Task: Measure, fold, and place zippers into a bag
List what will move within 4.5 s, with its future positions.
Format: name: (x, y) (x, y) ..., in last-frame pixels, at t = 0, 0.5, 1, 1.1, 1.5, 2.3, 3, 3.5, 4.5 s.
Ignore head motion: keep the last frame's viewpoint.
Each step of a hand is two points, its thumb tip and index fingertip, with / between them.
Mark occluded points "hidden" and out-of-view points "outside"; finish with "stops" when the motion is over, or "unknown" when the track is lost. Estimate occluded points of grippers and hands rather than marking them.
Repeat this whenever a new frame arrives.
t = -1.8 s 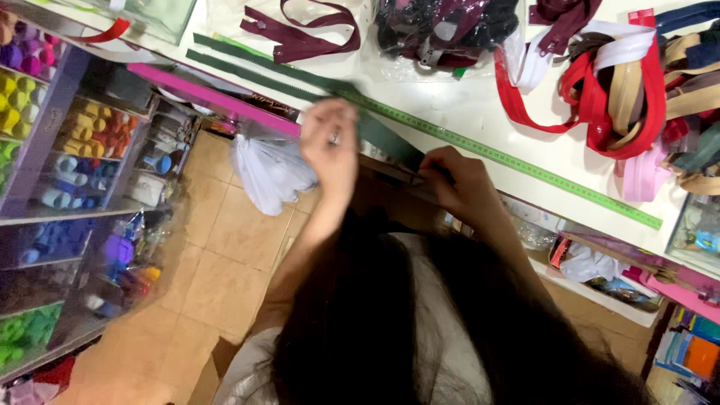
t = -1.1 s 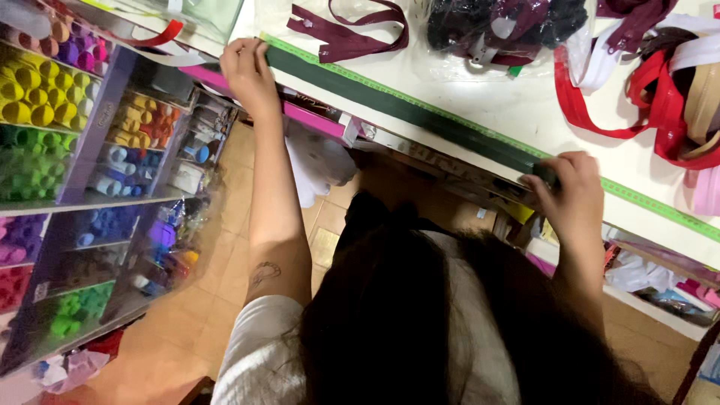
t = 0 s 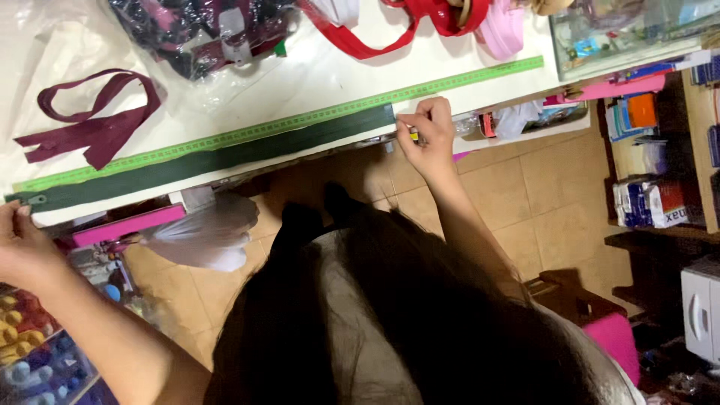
dark green zipper: (208, 161) (198, 158) (181, 169) (163, 168) (100, 205) outside (56, 211) (72, 192) (101, 156)
maroon zipper: (96, 126) (96, 126) (96, 126) (96, 126) (96, 126) (168, 140) outside outside hidden
left hand: (23, 209)/(20, 203) (19, 211)/(0, 197) (133, 199)/(133, 193) (117, 201)/(112, 198) (126, 224)/(138, 215) (6, 221)/(49, 230) (68, 208)/(96, 210) (166, 217)/(183, 216) (21, 157)/outside
right hand: (401, 119)/(398, 117) (372, 117)/(368, 109) (227, 166)/(218, 163) (197, 179)/(200, 166) (56, 227)/(73, 227) (213, 135)/(197, 126) outside (126, 232)/(72, 202) (91, 158)/(102, 145)

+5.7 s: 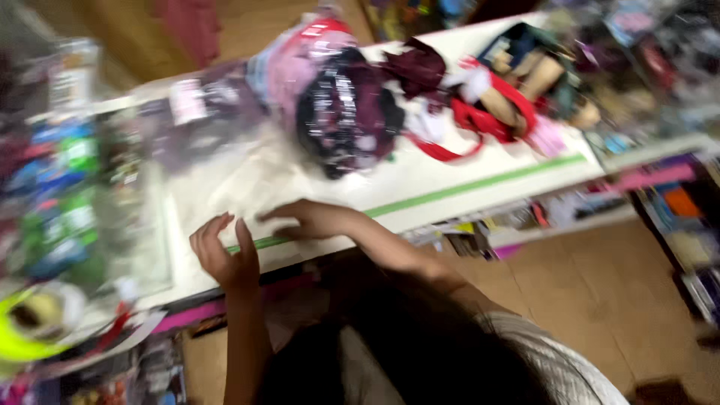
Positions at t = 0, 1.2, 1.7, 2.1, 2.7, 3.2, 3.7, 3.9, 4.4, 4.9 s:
pink zipper: (547, 136) (567, 133) (578, 147) (619, 155) (664, 117) (594, 146) (545, 137) (521, 139) (534, 149) (473, 142)
left hand: (241, 218)/(229, 216) (558, 160)/(561, 142) (549, 148)/(562, 118) (605, 157)/(612, 118) (641, 123)/(629, 141) (570, 163)/(564, 167) (486, 146)/(483, 160) (466, 151)/(461, 149) (506, 163)/(507, 163) (465, 150)/(470, 153)
right hand: (277, 233)/(257, 222) (555, 147)/(561, 138) (602, 142)/(597, 142) (650, 154)/(642, 153) (687, 128)/(692, 128) (622, 133)/(619, 139) (617, 113)/(614, 124) (572, 117)/(572, 127) (577, 125)/(567, 135) (536, 80)/(541, 73)

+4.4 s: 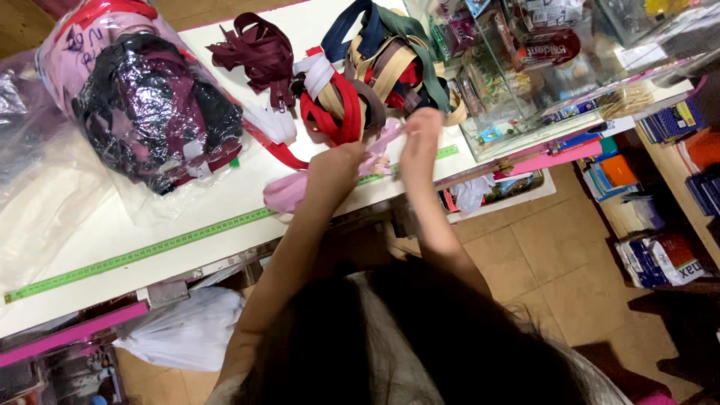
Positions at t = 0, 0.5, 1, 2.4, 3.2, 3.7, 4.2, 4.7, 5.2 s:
pink zipper: (377, 146) (313, 140) (309, 144) (352, 80) (302, 165) (140, 262) (147, 262) (131, 265) (121, 277)
left hand: (360, 160)/(361, 160) (305, 149)/(314, 152) (304, 157)/(312, 149) unknown
right hand: (413, 119)/(404, 131) (352, 68)/(351, 60) (290, 21)/(284, 1) (472, 122)/(502, 63) (303, 185)/(302, 183) (276, 194)/(265, 195) (285, 206)/(285, 212) (217, 245)/(193, 242) outside

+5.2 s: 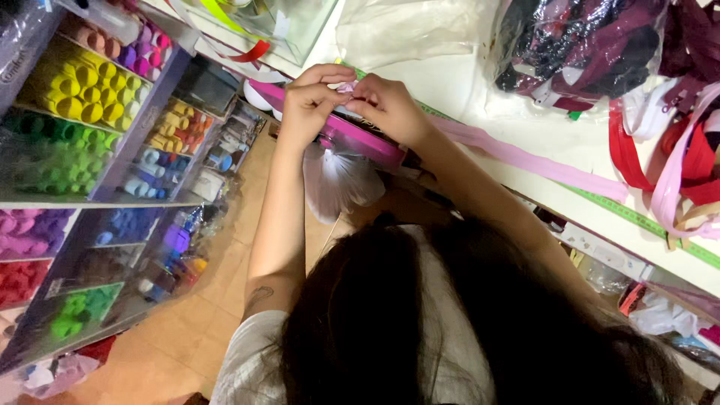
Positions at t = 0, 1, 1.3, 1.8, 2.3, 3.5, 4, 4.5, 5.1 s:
pink zipper: (484, 141) (496, 142) (497, 141) (495, 139) (490, 140) (481, 127) (490, 144) (492, 139) (479, 157)
left hand: (345, 92)/(351, 102) (346, 77)/(345, 79) (351, 75)/(354, 82) (343, 76)/(345, 79) (355, 73)/(352, 73) (359, 52)/(339, 43) (583, 204)/(583, 191) (524, 162)/(515, 159) (326, 86)/(323, 91)
right hand: (348, 106)/(357, 100) (372, 83)/(377, 93) (355, 93)/(371, 93) (369, 90)/(369, 99) (365, 90)/(370, 101) (590, 169)/(588, 181) (577, 203)/(574, 202) (557, 229)/(557, 218) (614, 228)/(609, 217)

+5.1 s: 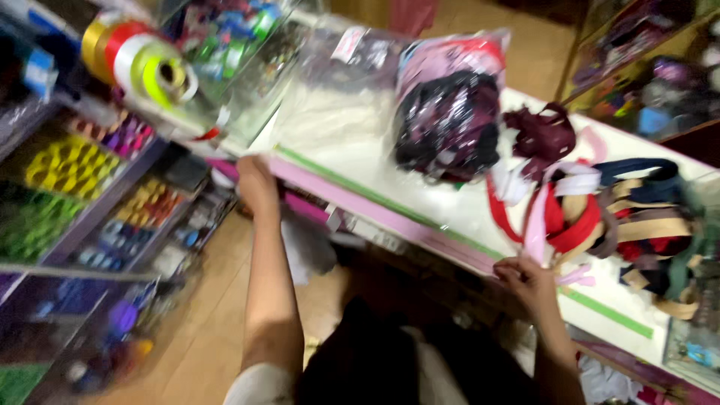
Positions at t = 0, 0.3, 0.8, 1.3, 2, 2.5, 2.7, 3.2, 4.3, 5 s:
pink zipper: (382, 214) (374, 202) (384, 207) (386, 209) (378, 211) (380, 204) (373, 199) (368, 211) (327, 156) (336, 73)
left hand: (260, 159)/(259, 163) (268, 148)/(266, 150) (279, 150)/(271, 148) (275, 149)/(270, 149) (270, 154)/(262, 153) (277, 150)/(265, 141) (337, 186)/(329, 166) (328, 193)/(329, 197) (318, 138)/(322, 136) (263, 126)/(263, 125)
right hand: (498, 273)/(493, 264) (477, 264)/(478, 257) (484, 277)/(493, 259) (485, 274)/(496, 260) (496, 280)/(502, 269) (471, 265)/(489, 253) (401, 235)/(413, 223) (386, 222)/(390, 223) (327, 168)/(326, 158) (359, 81)/(377, 73)

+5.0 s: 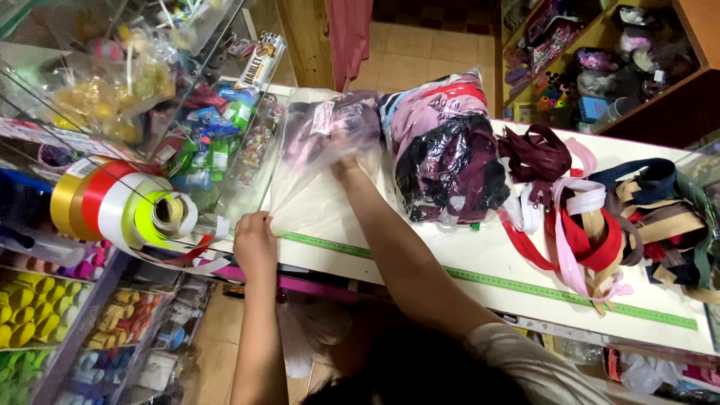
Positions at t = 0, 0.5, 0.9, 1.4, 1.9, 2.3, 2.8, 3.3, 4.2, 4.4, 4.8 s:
pink zipper: (566, 247) (566, 247) (566, 247) (547, 238) (486, 228) (426, 250) (409, 256) (422, 265) (434, 271) (427, 271) (428, 275)
clear plastic bag with white label: (324, 158) (326, 212) stops
left hand: (266, 219)/(266, 217) (318, 244)/(310, 236) (479, 283)/(487, 279) (550, 300)/(551, 283) (408, 275)/(407, 274) (285, 239)/(283, 250) (264, 242)/(265, 238) (267, 245)/(280, 246) (288, 255)/(278, 249) (285, 255)/(278, 256) (289, 253)/(289, 249)
right hand: (346, 144)/(362, 132) (395, 274)/(379, 261) (572, 313)/(588, 306) (563, 277)/(574, 276) (584, 196)/(585, 182) (553, 254)/(565, 251) (551, 286)/(565, 288) (568, 291)/(560, 297) (374, 290)/(367, 281) (309, 278)/(305, 278) (288, 247)/(293, 264)

